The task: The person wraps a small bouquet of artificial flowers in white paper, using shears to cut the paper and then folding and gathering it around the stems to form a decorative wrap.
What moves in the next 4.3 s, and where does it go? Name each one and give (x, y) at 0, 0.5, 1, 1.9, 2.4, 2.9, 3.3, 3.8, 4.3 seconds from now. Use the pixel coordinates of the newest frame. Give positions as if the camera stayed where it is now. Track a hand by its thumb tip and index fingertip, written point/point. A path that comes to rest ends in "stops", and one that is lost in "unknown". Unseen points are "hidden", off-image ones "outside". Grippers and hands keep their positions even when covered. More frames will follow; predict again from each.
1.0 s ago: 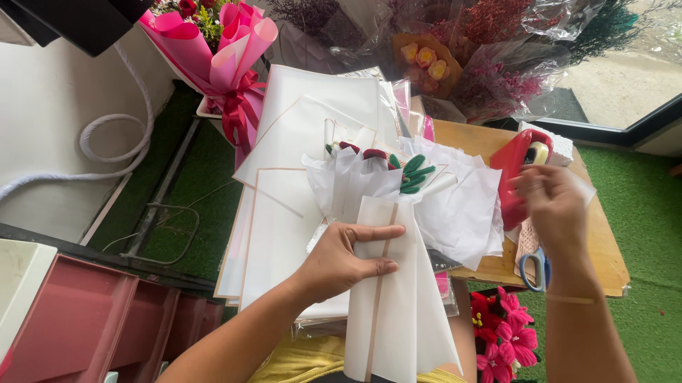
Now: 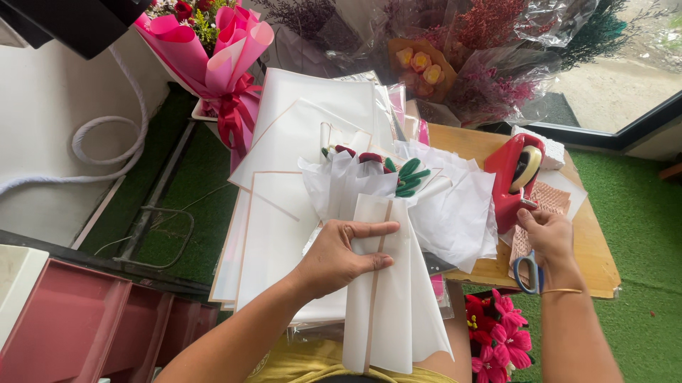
folded white wrapping paper sheet: (388, 287) (387, 289) (385, 287) (391, 281) (419, 272) (435, 262) (431, 228) (431, 233) (425, 229)
left hand: (393, 261)/(399, 228) (395, 268)/(403, 234) (399, 274)/(411, 240) (398, 269)/(410, 207) (400, 288)/(402, 223) (421, 322)/(362, 229) (398, 287)/(355, 221) (386, 290)/(362, 270) (384, 284)/(383, 274)
right hand: (518, 209)/(519, 214) (464, 254)/(454, 247) (411, 256)/(419, 206) (408, 261)/(416, 205) (432, 298)/(481, 267) (452, 337)/(449, 345) (428, 293)/(473, 266) (534, 188)/(526, 196) (526, 207)/(533, 206)

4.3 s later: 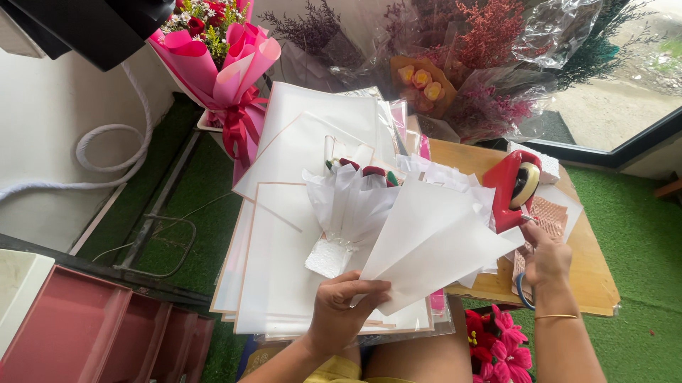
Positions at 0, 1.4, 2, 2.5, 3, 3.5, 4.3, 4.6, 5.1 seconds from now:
folded white wrapping paper sheet: (428, 243) (427, 217) (390, 244) (358, 206) (360, 207) (358, 211) (355, 204) stops
small flower bouquet in white tissue: (351, 204) (351, 204) (351, 204) (351, 204) (341, 184) (355, 181) (346, 181) (326, 189) (353, 185)
left hand: (388, 296)/(387, 286) (383, 277)/(381, 254) (359, 284)/(357, 292) (319, 246)/(321, 241) (366, 259)/(314, 227) (349, 286)/(304, 227) (375, 268)/(304, 221) (326, 243)/(315, 228) (354, 254)/(310, 233)
right hand: (527, 224)/(533, 223) (385, 276)/(426, 280) (373, 292)/(385, 297) (348, 231)/(361, 250) (354, 230)/(368, 253) (352, 226)/(371, 243) (358, 226)/(369, 236) stops

